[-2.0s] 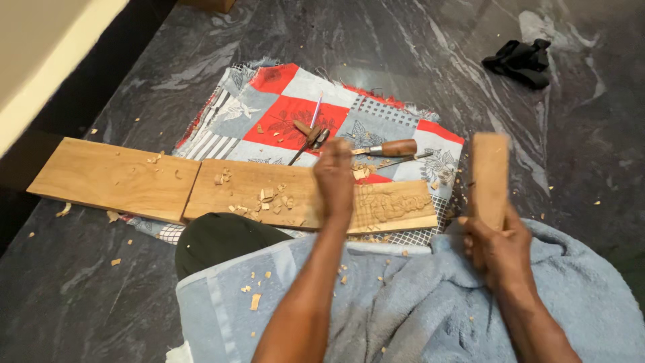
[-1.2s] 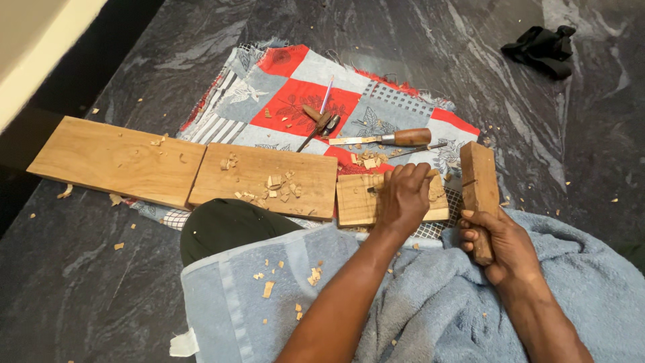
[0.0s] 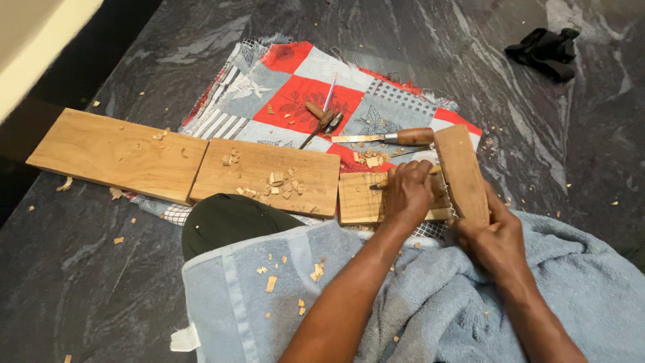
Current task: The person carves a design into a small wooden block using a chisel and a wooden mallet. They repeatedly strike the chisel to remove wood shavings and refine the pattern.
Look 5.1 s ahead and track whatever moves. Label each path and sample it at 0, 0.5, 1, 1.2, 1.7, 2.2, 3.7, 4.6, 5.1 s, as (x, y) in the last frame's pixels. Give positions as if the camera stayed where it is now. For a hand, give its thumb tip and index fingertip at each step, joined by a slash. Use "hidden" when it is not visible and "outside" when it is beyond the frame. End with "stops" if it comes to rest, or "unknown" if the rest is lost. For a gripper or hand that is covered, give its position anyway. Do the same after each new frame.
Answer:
wooden mallet: (464, 184) (466, 180) (486, 182) (484, 180) (485, 179) (473, 184) (491, 184) (489, 188) (481, 190)
small chisel with light wooden handle: (406, 178) (402, 177) (413, 184) (406, 182) (406, 181) (407, 182) (409, 187) (408, 188) (419, 186)
left hand: (425, 178)/(430, 175) (422, 176)/(424, 169) (439, 185)/(441, 180) (432, 181)/(431, 176) (432, 180)/(431, 176) (429, 182)/(431, 180) (433, 188)/(436, 182) (431, 190)/(437, 180) (435, 185)/(446, 180)
right hand: (458, 220)/(470, 181) (456, 220)/(476, 177) (466, 214)/(481, 182) (464, 214)/(478, 184) (464, 214)/(481, 180) (460, 220)/(481, 181) (468, 214)/(480, 196) (466, 219)/(476, 194) (462, 217)/(469, 198)

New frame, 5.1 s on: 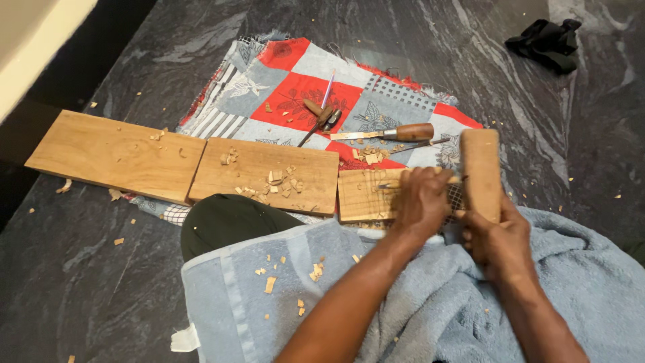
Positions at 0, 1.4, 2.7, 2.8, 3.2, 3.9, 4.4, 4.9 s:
wooden mallet: (482, 186) (478, 184) (491, 192) (490, 192) (468, 198) (462, 200) (490, 198) (490, 197)
small chisel with light wooden handle: (419, 183) (407, 186) (410, 195) (410, 195) (409, 196) (405, 194) (412, 200) (409, 198)
left hand: (436, 181)/(446, 176) (428, 186)/(438, 174) (436, 196)/(436, 195) (435, 195)/(434, 195) (429, 199)/(437, 194) (424, 196)/(431, 188) (436, 201)/(442, 197) (432, 199)/(436, 198)
right hand: (462, 213)/(470, 194) (455, 220)/(467, 185) (468, 226)/(486, 194) (468, 226)/(488, 192) (458, 233)/(479, 194) (454, 234)/(475, 195) (468, 228)/(481, 197) (468, 227)/(484, 196)

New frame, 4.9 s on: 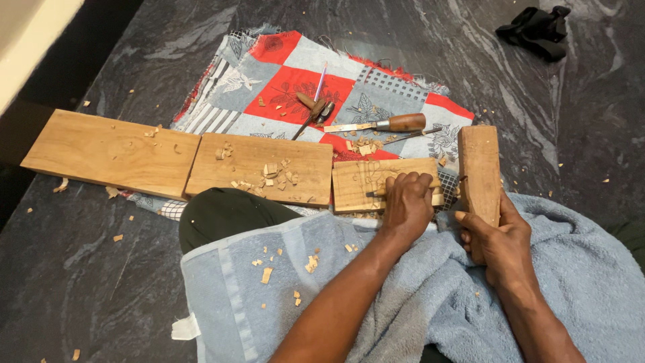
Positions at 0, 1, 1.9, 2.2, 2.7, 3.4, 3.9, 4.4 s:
wooden mallet: (481, 185) (459, 189) (455, 189) (489, 183) (475, 184) (476, 184) (474, 188) (471, 187)
small chisel with light wooden handle: (403, 189) (403, 189) (398, 187) (419, 192) (404, 192) stops
left hand: (426, 189)/(429, 187) (422, 189)/(429, 186) (417, 184)/(424, 176) (441, 195)/(448, 190) (425, 193)/(429, 188) (424, 190)/(432, 186) (421, 197)/(431, 188) (420, 193)/(427, 184)
right hand: (460, 214)/(475, 183) (451, 222)/(467, 188) (450, 222)/(473, 181) (464, 213)/(478, 185) (454, 217)/(471, 182) (456, 216)/(473, 182) (453, 224)/(473, 187) (448, 230)/(469, 188)

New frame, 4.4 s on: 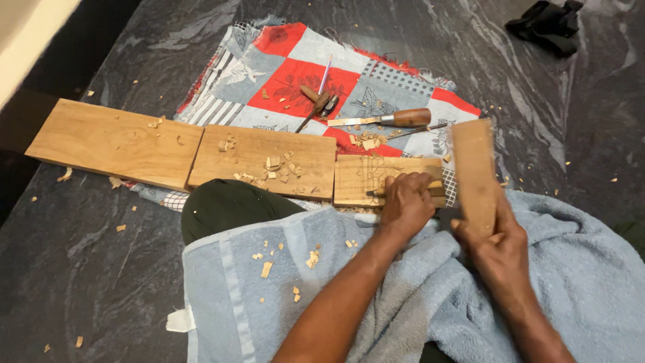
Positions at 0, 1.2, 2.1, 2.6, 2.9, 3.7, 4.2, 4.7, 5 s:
wooden mallet: (476, 184) (481, 184) (486, 186) (488, 190) (489, 189) (489, 189) (491, 189) stops
left hand: (423, 189)/(431, 180) (428, 195)/(437, 183) (427, 197)/(438, 194) (424, 191)/(433, 185) (434, 191)/(442, 185) (426, 194)/(435, 185) (421, 198)/(432, 198) stops
right hand: (451, 227)/(474, 185) (460, 219)/(488, 177) (462, 221)/(479, 191) (463, 224)/(482, 192) stops

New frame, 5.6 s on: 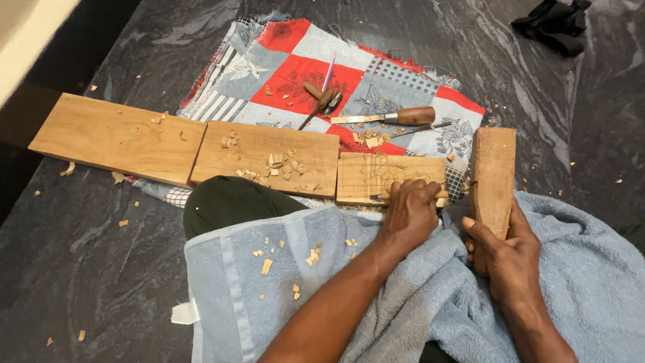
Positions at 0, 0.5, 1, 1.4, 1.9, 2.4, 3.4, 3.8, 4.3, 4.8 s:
wooden mallet: (493, 192) (487, 192) (480, 193) (485, 196) (484, 196) (486, 195) (463, 213) (484, 212) stops
left hand: (426, 199)/(438, 195) (425, 197)/(439, 186) (428, 200)/(440, 191) (431, 204)/(440, 198) (427, 203)/(434, 201) (426, 201)/(437, 198) (423, 213)/(431, 206) (434, 209)/(447, 204) (428, 208)/(443, 194) (425, 202)/(439, 193)
right hand: (467, 222)/(484, 193) (461, 228)/(490, 192) (459, 232)/(487, 193) (460, 230)/(480, 200) (459, 231)/(480, 196) (461, 230)/(480, 197) (452, 248)/(471, 211) (458, 241)/(473, 213) (457, 244)/(478, 210) (458, 245)/(481, 210)

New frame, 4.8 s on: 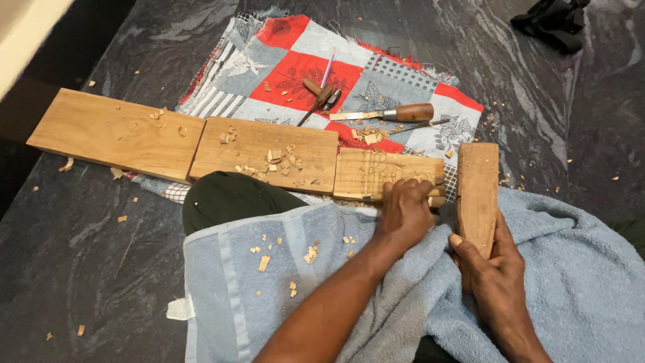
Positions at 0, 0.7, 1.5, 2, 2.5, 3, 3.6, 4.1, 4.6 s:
right hand: (455, 239)/(478, 204) (455, 238)/(476, 204) (455, 240)/(479, 204) (446, 251)/(488, 206) (457, 240)/(489, 203) (455, 241)/(490, 200) (450, 240)/(492, 203) (454, 235)/(491, 197) (456, 235)/(497, 198)

